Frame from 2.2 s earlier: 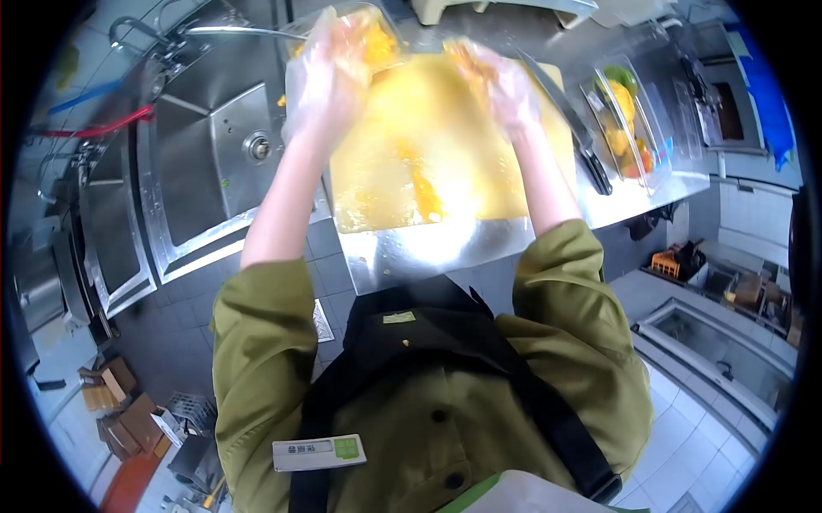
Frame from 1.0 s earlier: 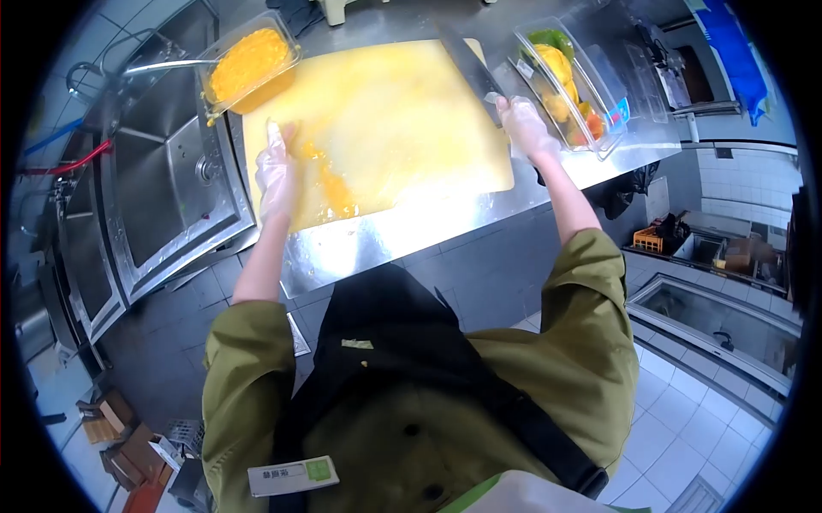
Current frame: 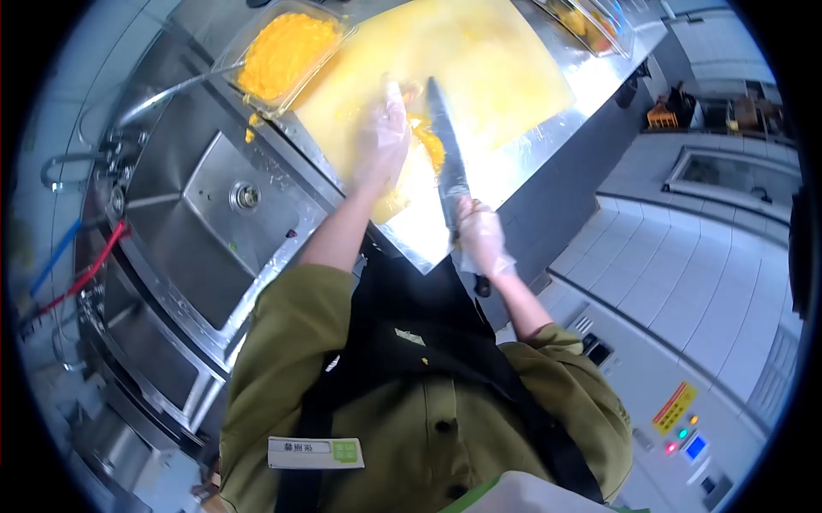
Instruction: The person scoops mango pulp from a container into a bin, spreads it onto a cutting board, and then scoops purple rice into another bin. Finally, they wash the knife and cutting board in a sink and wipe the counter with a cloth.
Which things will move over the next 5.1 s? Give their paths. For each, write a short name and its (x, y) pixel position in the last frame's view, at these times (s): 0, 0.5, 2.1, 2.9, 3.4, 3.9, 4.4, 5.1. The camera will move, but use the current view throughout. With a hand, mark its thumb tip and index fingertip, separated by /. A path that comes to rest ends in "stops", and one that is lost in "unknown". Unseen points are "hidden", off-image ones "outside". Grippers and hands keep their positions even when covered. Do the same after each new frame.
chef's knife with black handle: (451, 173) (407, 206) (448, 94) stops
handful of mango scraps: (429, 144) (394, 111) (203, 183) (181, 212) (168, 189) hidden hidden hidden
left hand: (400, 111)/(390, 84) (326, 83)/(370, 66) (190, 180)/(194, 181) (169, 210)/(176, 202) (154, 187)/(156, 179) (160, 188)/(169, 179) (173, 194)/(184, 194) (213, 73)/(230, 85)
right hand: (467, 196)/(460, 203) (423, 202)/(418, 222) (307, 167)/(315, 168) (182, 169)/(182, 160) (140, 168)/(146, 162) (174, 201)/(173, 179) (182, 182)/(189, 196) (227, 103)/(223, 113)

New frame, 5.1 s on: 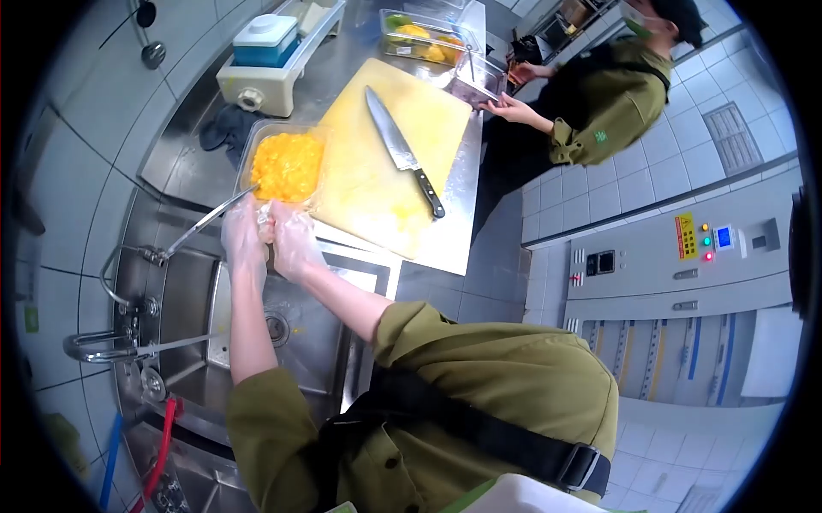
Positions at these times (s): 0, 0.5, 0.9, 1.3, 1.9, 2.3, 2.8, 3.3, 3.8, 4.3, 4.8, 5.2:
left hand: (247, 194)/(264, 201) (252, 202)/(265, 207) (177, 323)/(186, 306) (195, 345)/(194, 335) (217, 357)/(233, 360) (210, 340)/(220, 323) (220, 337)/(220, 342) (211, 329)/(206, 329) (295, 194)/(294, 206) (290, 196)/(287, 200) (275, 204)/(280, 202) (190, 351)/(194, 338)
right hand: (274, 214)/(272, 223) (355, 192)/(346, 217) (209, 334)/(194, 320) (181, 332)/(178, 321) (196, 302)/(189, 316) (203, 358)/(194, 345) (269, 332)/(266, 324) (332, 232)/(325, 239) (332, 148)/(329, 161) (272, 121)/(280, 124) (342, 241)/(341, 244) (166, 311)/(168, 315)

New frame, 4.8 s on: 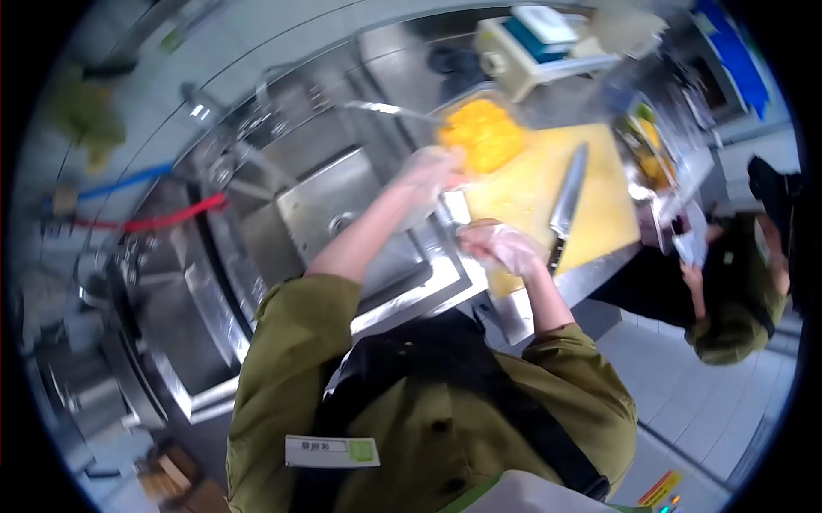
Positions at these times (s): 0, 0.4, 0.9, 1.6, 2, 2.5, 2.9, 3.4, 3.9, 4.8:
clear bin of mango pulp: (482, 135) (478, 136) (478, 136) (478, 136) (478, 136) (493, 147) (495, 146) (491, 141) (514, 124) (618, 124)
long silver ladle: (396, 110) (396, 110) (396, 110) (397, 112) (524, 90) (516, 117) (533, 120) (539, 177) (539, 198) (646, 145)
left hand: (447, 156)/(452, 159) (274, 182)/(287, 178) (314, 226)/(319, 226) (360, 181)/(368, 180) (430, 106)/(435, 117) (473, 139)/(478, 141) (474, 147)/(484, 153) (460, 145)/(469, 152) (485, 141)/(492, 142) (616, 147)/(614, 142)
right hand: (466, 232)/(462, 233) (288, 141)/(286, 144) (263, 123)/(270, 120) (407, 133)/(423, 119) (503, 107)/(506, 120) (529, 144)/(526, 148) (523, 147)/(514, 145) (513, 171)/(502, 159) (537, 173)/(539, 175) (645, 164)/(646, 156)

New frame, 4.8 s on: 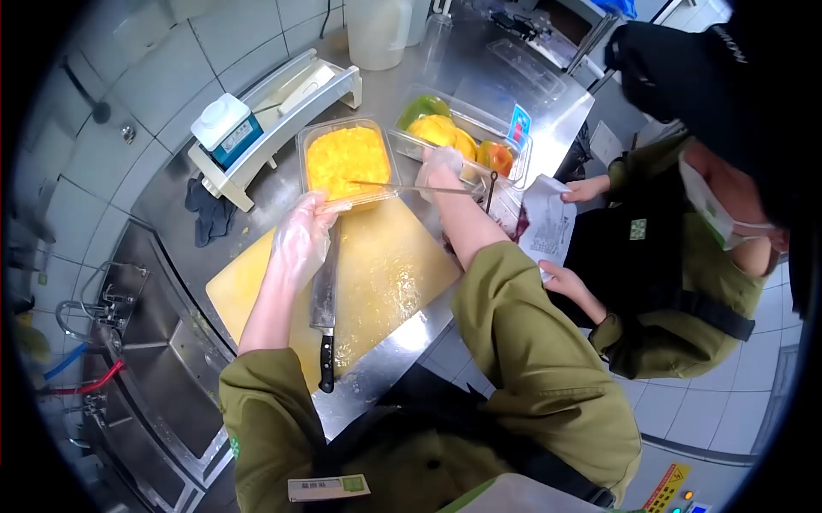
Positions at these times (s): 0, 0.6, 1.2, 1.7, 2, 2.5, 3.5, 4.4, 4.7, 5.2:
clear bin of mango pulp: (347, 163) (381, 136) (398, 137) stops
clear bin of mango halves: (460, 139) (464, 116) stops
clear bin of purple rice: (503, 212) (503, 212) (503, 212) (503, 212) (503, 212) (492, 234) (488, 251) (489, 221) stops
dark long-handled spoon with loop end: (489, 195) (489, 195) (489, 195) (486, 206) (487, 212) (487, 249) hidden (469, 236) (465, 238) (458, 229)
left hand: (325, 207)/(329, 198) (368, 165)/(369, 159) (400, 175)/(394, 181) (505, 171)/(487, 176) (495, 199)/(487, 198) (485, 260)/(486, 252) (477, 246)/(468, 240) (490, 237)/(481, 242) (482, 236)/(474, 239) (476, 222)/(469, 230)
right hand: (430, 178)/(433, 164) (469, 148)/(471, 148) (534, 242)/(527, 234) (561, 259)/(548, 252) (545, 253)/(534, 253) (535, 257)/(526, 261) (532, 259)/(522, 270) (542, 263)/(530, 256) (496, 248)/(477, 225) (499, 244)/(484, 226)

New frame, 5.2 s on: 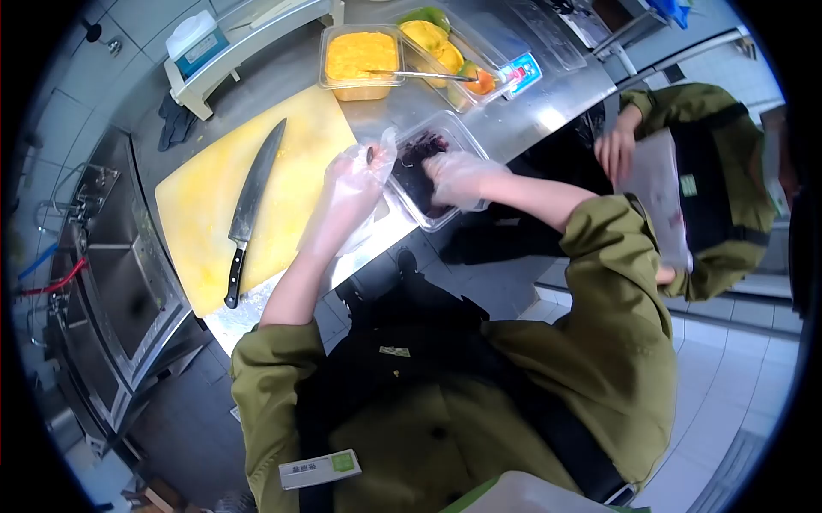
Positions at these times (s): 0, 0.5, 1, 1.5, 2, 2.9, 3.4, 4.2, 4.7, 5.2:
dark long-handled spoon with loop end: (371, 155) (377, 156) (372, 161) (352, 206) (358, 195) (363, 164) (387, 173) (389, 178) (372, 192) (352, 183)
left hand: (388, 150)/(383, 159) (390, 151)/(382, 154) (385, 155)/(379, 156) (375, 175)/(371, 193) (376, 166)/(374, 180) (382, 154)/(379, 157) (388, 158)/(386, 160) (393, 156)/(393, 162) (386, 164)/(384, 167) (378, 146)/(382, 145)
right hand: (438, 191)/(428, 168) (436, 184)/(427, 178) (429, 163)/(420, 159) (403, 170)/(400, 167) (412, 176)/(395, 168) (414, 153)/(409, 151) (416, 156)/(411, 159) (422, 174)/(423, 169) (417, 155)/(401, 145) (422, 173)/(413, 165)

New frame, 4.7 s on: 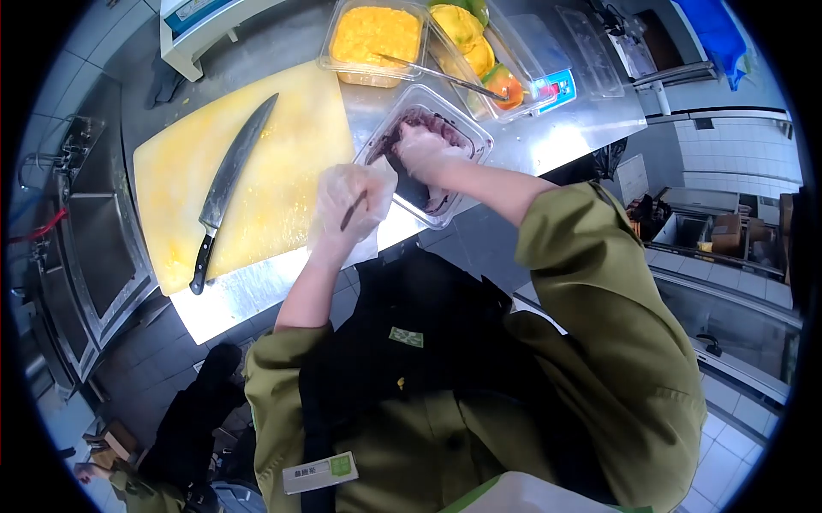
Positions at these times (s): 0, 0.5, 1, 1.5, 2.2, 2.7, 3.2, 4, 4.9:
dark long-handled spoon with loop end: (353, 209) (332, 193) (322, 181) (330, 164) (373, 152) (372, 148) (399, 156) (364, 141) (376, 147)
left hand: (375, 180)/(372, 183) (370, 155)/(375, 154) (363, 150)/(368, 148) (363, 135)/(370, 131) (398, 137)/(389, 144) (400, 139)/(393, 145) (414, 143)/(405, 146) (401, 129)/(397, 132) (405, 138)/(399, 136)
right hand: (418, 160)/(402, 144) (418, 185)/(410, 173) (411, 170)/(409, 165) (386, 176)/(385, 175) (408, 179)/(402, 178) (430, 160)/(432, 152) (406, 178)/(406, 181) (406, 160)/(412, 166) (432, 152)/(432, 152)

